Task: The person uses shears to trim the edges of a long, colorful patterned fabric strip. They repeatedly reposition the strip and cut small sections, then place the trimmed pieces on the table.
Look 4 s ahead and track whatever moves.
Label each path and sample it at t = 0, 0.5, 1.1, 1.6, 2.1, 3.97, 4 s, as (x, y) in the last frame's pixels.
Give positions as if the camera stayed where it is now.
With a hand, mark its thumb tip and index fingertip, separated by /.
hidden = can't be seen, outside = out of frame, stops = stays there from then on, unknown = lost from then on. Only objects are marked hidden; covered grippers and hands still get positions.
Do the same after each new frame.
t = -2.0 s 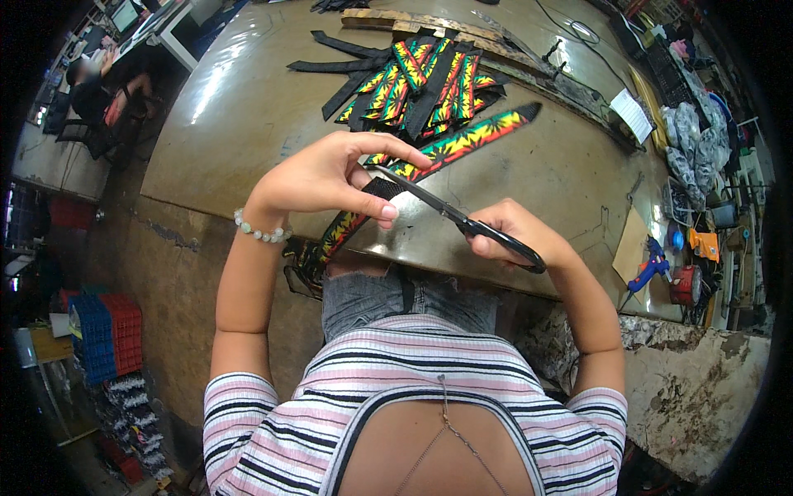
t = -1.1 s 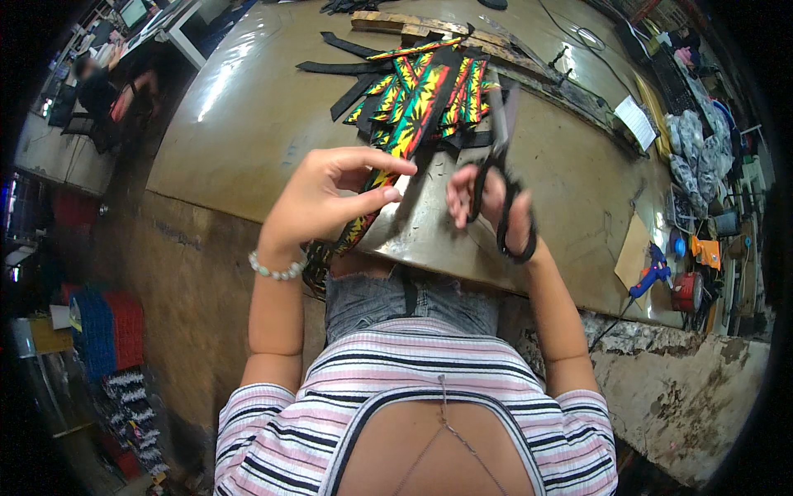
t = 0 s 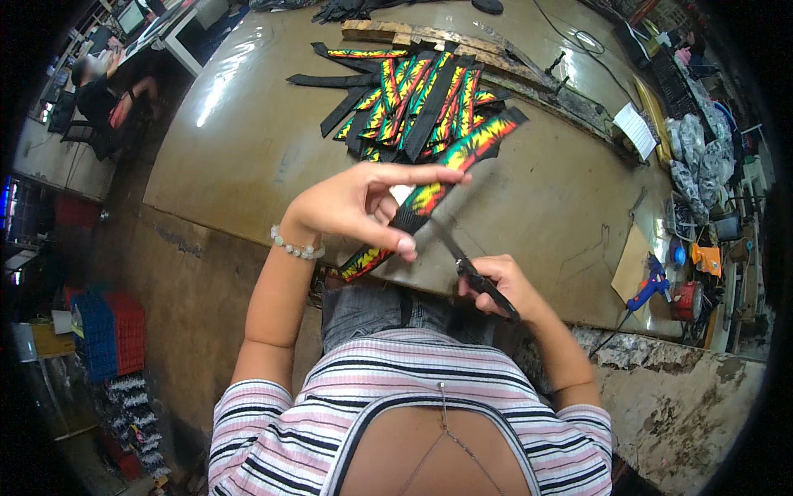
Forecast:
black-handled shears: (470, 270) (497, 226) (481, 285) (493, 280) (469, 225) (516, 204) (533, 201)
long colorful patterned fabric strip: (411, 217) (432, 223) (400, 252) (412, 255) (392, 251) (449, 200) (461, 190)
left hand: (408, 247)/(449, 175) (435, 249)/(440, 213) (395, 283)/(445, 224) (411, 285)/(467, 233) (453, 181)/(458, 110) (457, 232)/(461, 187) (442, 243)/(451, 214)
right hand: (474, 304)/(467, 288) (437, 232)/(458, 224) (511, 337)/(473, 293) (495, 324)/(505, 295) (418, 253)/(432, 225) (436, 220)/(462, 207) (453, 209)/(480, 201)

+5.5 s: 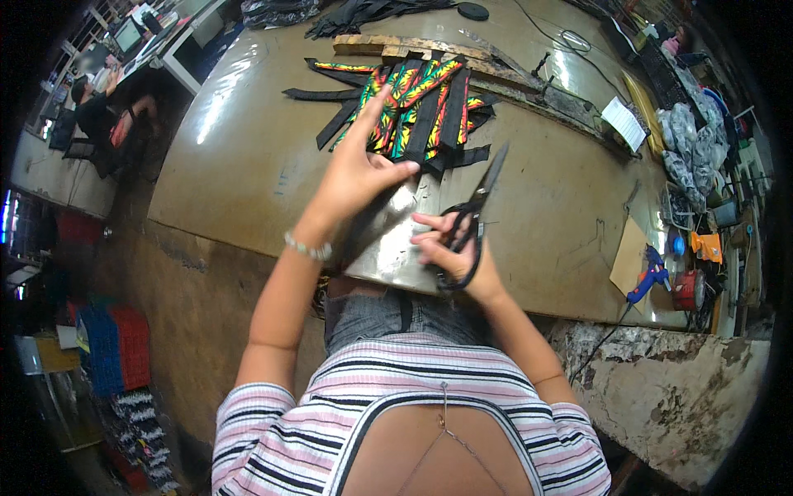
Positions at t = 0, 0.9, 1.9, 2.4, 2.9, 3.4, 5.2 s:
black-handled shears: (473, 211) (453, 259) (454, 273) (566, 232) stops
long colorful patterned fabric strip: (369, 213) (358, 200) (387, 222) (489, 241) (472, 242) (461, 244) (469, 214)
left hand: (418, 169)/(393, 90) (363, 216)/(384, 159) (388, 236)/(396, 176) (501, 243)/(525, 204) (345, 74)/(351, 65) (342, 84)/(340, 71) (336, 82)/(351, 74)
right hand: (422, 241)/(436, 226) (465, 285)/(438, 270) (444, 315)/(453, 267) (491, 248)/(493, 230) (474, 229)/(464, 228) (461, 235)/(454, 234) (491, 124)/(484, 139)

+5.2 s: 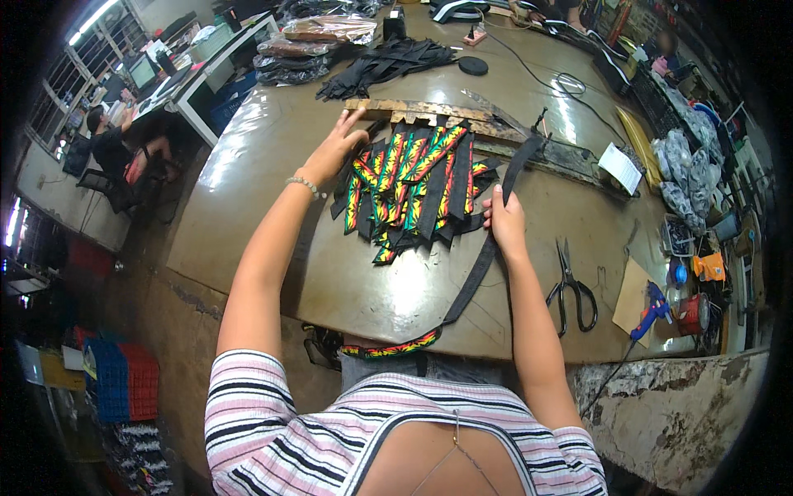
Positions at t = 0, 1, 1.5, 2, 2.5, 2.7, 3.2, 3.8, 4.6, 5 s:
black-handled shears: (569, 284) (569, 284) (569, 284) (568, 283) (568, 288) (568, 288) (567, 282) (554, 335) (474, 359) (478, 363)
long colorful patterned fabric strip: (477, 273) (318, 251) (351, 226) (421, 261) (167, 324) (174, 408) (246, 319) (418, 259) (447, 312) (451, 318)
pile of patterned fabric pieces: (413, 184) (308, 166) (286, 171) stops
left hand: (348, 146)/(362, 139) (302, 158)/(297, 153) (275, 137)/(266, 138) (427, 258)/(455, 236) (165, 328)/(142, 288) (119, 398)/(100, 384) (245, 332)/(242, 291) (419, 283)/(441, 228) (449, 333)/(473, 283) (446, 342)/(468, 289)
right hand: (495, 186)/(489, 200) (316, 160)/(328, 162) (364, 145)/(370, 166) (557, 304)/(576, 307) (398, 270)/(434, 228) (266, 383)/(261, 362) (557, 306)/(574, 295) (544, 375)/(568, 349) (462, 373)/(456, 372) (465, 378)/(465, 383)

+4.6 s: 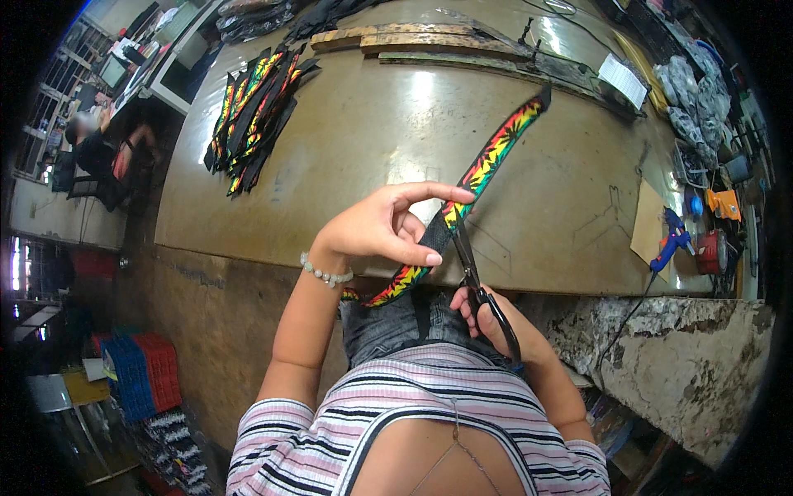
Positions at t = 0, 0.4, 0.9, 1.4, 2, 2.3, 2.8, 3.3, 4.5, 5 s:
black-handled shears: (476, 290) (481, 296) (497, 296) (550, 274) (503, 257) (471, 297) (463, 288) (470, 284) (515, 256) (555, 205)
long colorful patterned fabric strip: (436, 233) (445, 242) (461, 250) (448, 263) (402, 218) (414, 239) (430, 240) (424, 250) (432, 258) (447, 227)
curled short patterned fabric piece: hidden hidden hidden (485, 139) (505, 146) stops
left hand: (440, 259)/(465, 197) (440, 271)/(462, 208) (463, 273)/(481, 211) (493, 224)/(486, 132) (422, 241)/(447, 191) (415, 269)/(449, 194) (437, 264)/(453, 180) (425, 263)/(451, 180) (477, 223)/(472, 168) (436, 255)/(451, 236)
right hand: (462, 308)/(457, 307) (467, 314)/(469, 321) (483, 305)/(496, 330) (514, 280)/(506, 286) (480, 270)/(465, 249) (472, 329)/(451, 309) (472, 325)/(446, 309) (541, 299)/(439, 324) (447, 281)/(468, 258) (508, 220)/(506, 199)

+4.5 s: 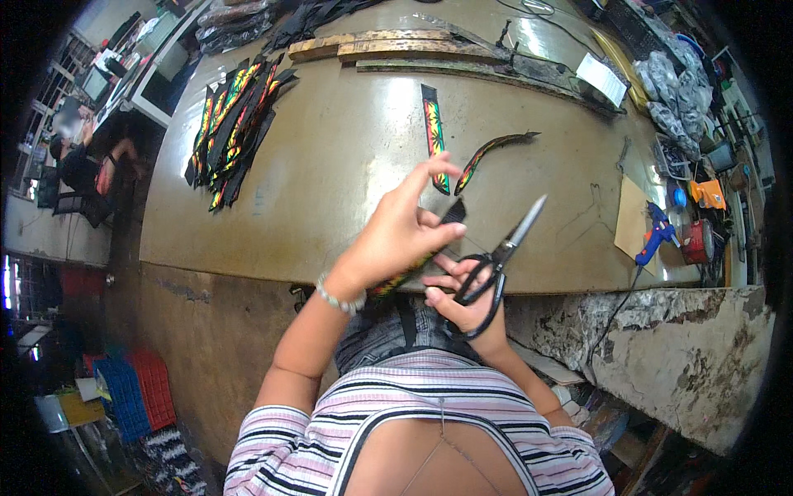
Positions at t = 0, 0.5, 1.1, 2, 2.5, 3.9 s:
black-handled shears: (498, 260) (537, 206) (446, 295) (501, 247) (524, 180) (407, 236)
long colorful patterned fabric strip: (415, 267) (429, 235) (396, 238) (395, 253) (383, 253) (325, 261)
short patterned fabric piece: hidden hidden hidden (434, 121) (405, 116) (405, 116)
left hand: (459, 229)/(452, 175) (419, 263)/(433, 244) (402, 269)/(416, 175) (457, 201)/(438, 110) (427, 210)/(430, 187) (330, 207)/(387, 135)
right hand: (431, 289)/(451, 264) (490, 225)/(487, 204) (437, 337)/(428, 301) (462, 270)/(466, 262) (473, 211)/(487, 205) (387, 275)/(433, 229)

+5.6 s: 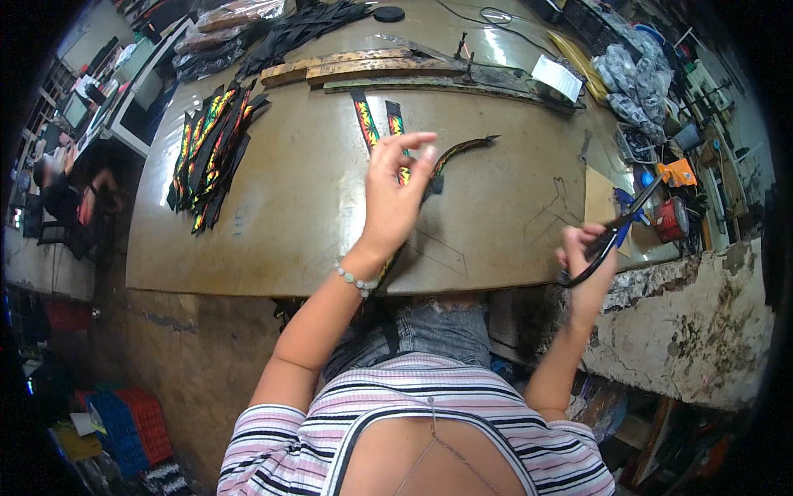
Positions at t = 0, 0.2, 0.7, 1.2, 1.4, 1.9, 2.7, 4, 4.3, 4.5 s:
black-handled shears: (615, 228) (608, 249) (481, 218) (505, 198) (489, 186) (482, 189) (474, 236) (495, 179) (509, 178) (488, 201)
long colorful patterned fabric strip: (394, 258) (380, 256) (428, 232) (439, 226) (426, 216) (372, 239) (128, 314) (410, 201) (418, 219) (374, 210)
left hand: (436, 159)/(434, 142) (415, 136)/(422, 121) (343, 359)/(385, 360) outside/(356, 472) (339, 306)/(340, 301) (380, 246)/(402, 220) (64, 267)/(31, 262) (403, 251)/(420, 229) (394, 265)/(410, 249) (378, 239)/(395, 198)
right hand: (562, 228)/(578, 223) (570, 258)/(584, 253) (425, 238)/(443, 229) (453, 211)/(469, 205) (436, 201)/(455, 191) (473, 198)/(445, 195) (468, 243)/(446, 247) (428, 199)/(445, 184) (436, 189)/(457, 175) (460, 213)/(440, 205)

